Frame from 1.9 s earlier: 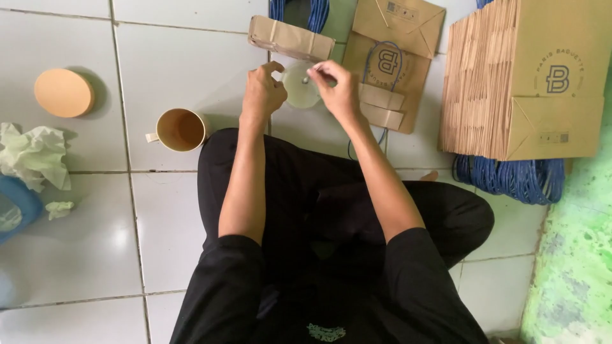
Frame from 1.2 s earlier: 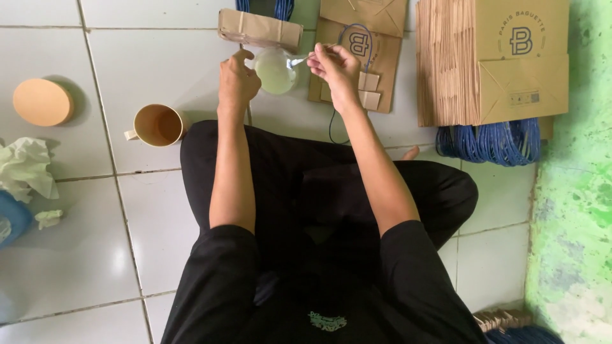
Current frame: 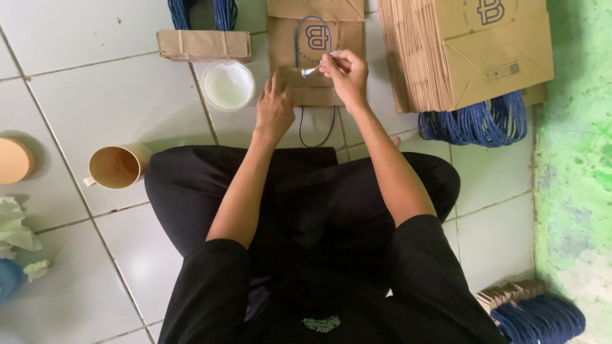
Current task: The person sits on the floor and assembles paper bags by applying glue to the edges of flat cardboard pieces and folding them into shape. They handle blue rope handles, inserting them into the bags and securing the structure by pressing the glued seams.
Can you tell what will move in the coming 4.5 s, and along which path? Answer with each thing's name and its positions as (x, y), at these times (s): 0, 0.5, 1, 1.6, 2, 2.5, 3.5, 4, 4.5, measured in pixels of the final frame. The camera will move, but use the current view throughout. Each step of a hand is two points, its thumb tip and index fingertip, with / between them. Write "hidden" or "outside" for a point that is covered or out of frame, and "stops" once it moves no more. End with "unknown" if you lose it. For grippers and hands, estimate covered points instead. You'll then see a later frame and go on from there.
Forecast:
thin glue brush with blue tip: (316, 69) (336, 67) (323, 72) (334, 70) (303, 68) (300, 70) (307, 65) (313, 66) (331, 67)
left hand: (285, 99)/(286, 86) (284, 101)/(286, 84) (277, 102)/(284, 76) (286, 103)/(277, 68) (276, 102)/(272, 62) (279, 101)/(264, 53) (278, 98)/(286, 71) stops
right hand: (323, 57)/(324, 57) (344, 55)/(347, 59) (329, 59)/(330, 59) (340, 56)/(341, 58) (305, 59)/(311, 64) (302, 62)/(314, 71) (311, 57)/(320, 65) (315, 57)/(320, 65) (337, 56)/(340, 61)

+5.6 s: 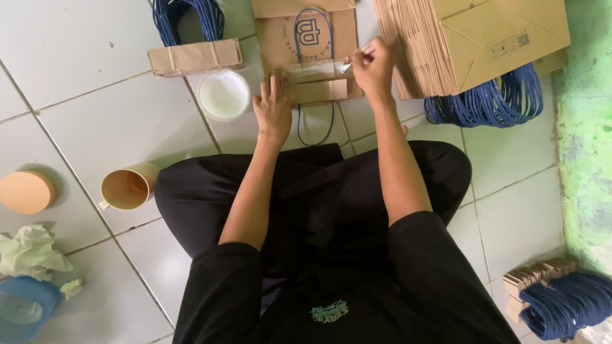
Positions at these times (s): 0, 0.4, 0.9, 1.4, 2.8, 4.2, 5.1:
thin glue brush with blue tip: (352, 63) (341, 58) (321, 77) (316, 80) (318, 90) (313, 81) (318, 80)
blue rope handle with cardboard strip: (317, 92) (317, 92) (313, 88) (315, 87) (317, 84) (318, 81) (319, 79)
left hand: (290, 102)/(282, 74) (275, 101)/(280, 73) (276, 101)/(280, 78) (283, 99)/(282, 76) (291, 98)/(285, 89) stops
right hand: (358, 53)/(362, 56) (348, 45)/(355, 54) (328, 64)/(332, 67) (321, 70)/(329, 73) (328, 90)/(330, 97) (325, 79)/(321, 85) (330, 81)/(332, 88)

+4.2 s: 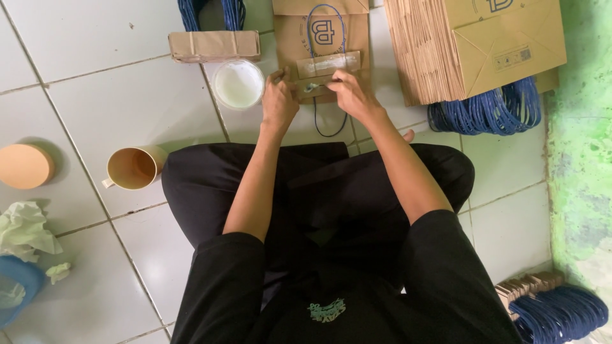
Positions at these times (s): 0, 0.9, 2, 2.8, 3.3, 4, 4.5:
thin glue brush with blue tip: (321, 85) (326, 85) (338, 83) (351, 81) (364, 78) (348, 77) (314, 85)
left hand: (293, 98)/(294, 93) (293, 98)/(292, 91) (295, 97)/(293, 90) (295, 96)/(294, 90) (296, 98)/(296, 90) (284, 94)/(285, 71) (295, 104)/(292, 94)
right hand: (333, 85)/(329, 90) (338, 87)/(339, 94) (344, 83)/(344, 89) (366, 83)/(361, 93) (379, 81)/(372, 92) (345, 79)/(346, 63) (315, 79)/(316, 74)

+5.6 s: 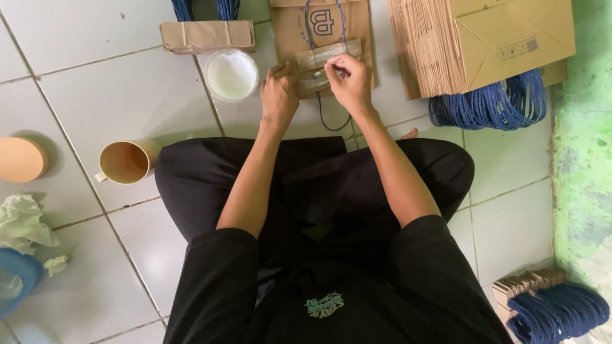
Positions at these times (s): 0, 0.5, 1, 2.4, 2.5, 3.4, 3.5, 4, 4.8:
thin glue brush with blue tip: (326, 72) (324, 77) (347, 67) (367, 65) (367, 65) (356, 65) (366, 63) (328, 52) (280, 47)
left hand: (285, 86)/(289, 71) (295, 81)/(288, 62) (294, 80)/(288, 62) (290, 91)/(287, 63) (292, 91)/(289, 65) (290, 88)/(286, 63) (289, 90)/(286, 64) (289, 91)/(295, 65) (297, 98)/(301, 69)
right hand: (324, 64)/(325, 65) (323, 71)/(322, 71) (348, 60)/(347, 60) (369, 59)/(367, 56) (367, 60)/(366, 58) (356, 61)/(353, 59) (370, 56)/(368, 52) (330, 50)/(330, 47) (289, 42)/(287, 40)

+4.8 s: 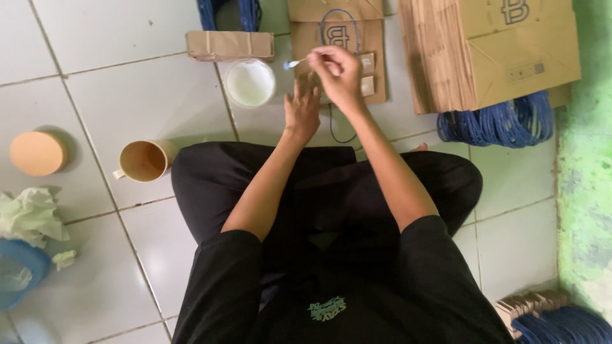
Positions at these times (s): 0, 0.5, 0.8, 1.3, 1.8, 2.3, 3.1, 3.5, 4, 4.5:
thin glue brush with blue tip: (301, 60) (262, 80) stops
blue rope handle with cardboard strip: (347, 87) (348, 93) (360, 87) (376, 106) (346, 126) (349, 104) (347, 105) (347, 109) (344, 105) (345, 105)
left hand: (312, 109)/(317, 82) (322, 115)/(313, 79) (330, 111)/(317, 76) (330, 98)/(320, 101) (326, 92)/(321, 92) (329, 95)/(323, 95) (326, 102)/(323, 103) (324, 105)/(321, 105) (328, 103)/(325, 101) (328, 103)/(325, 100)
right hand: (311, 56)/(310, 54) (365, 107)/(377, 104) (378, 99)/(379, 109) (375, 144)/(372, 145) (347, 155)/(345, 152) (343, 126)/(340, 128) (329, 123)/(331, 122) (335, 117)/(341, 115) (363, 117)/(365, 111) (366, 115)/(364, 113)

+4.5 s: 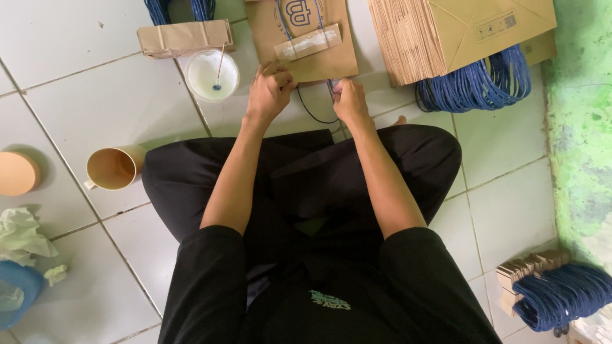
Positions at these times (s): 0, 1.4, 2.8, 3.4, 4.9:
blue rope handle with cardboard strip: (314, 85) (312, 84) (313, 84) (312, 83) (293, 103)
left hand: (294, 85)/(291, 83) (293, 85)/(290, 84) (293, 85)/(288, 85) (293, 85)/(289, 84) (274, 85)/(281, 82)
right hand: (337, 94)/(335, 91) (303, 107)/(303, 107) (333, 97)/(332, 95) (318, 95)/(320, 92) (302, 92)/(296, 78)

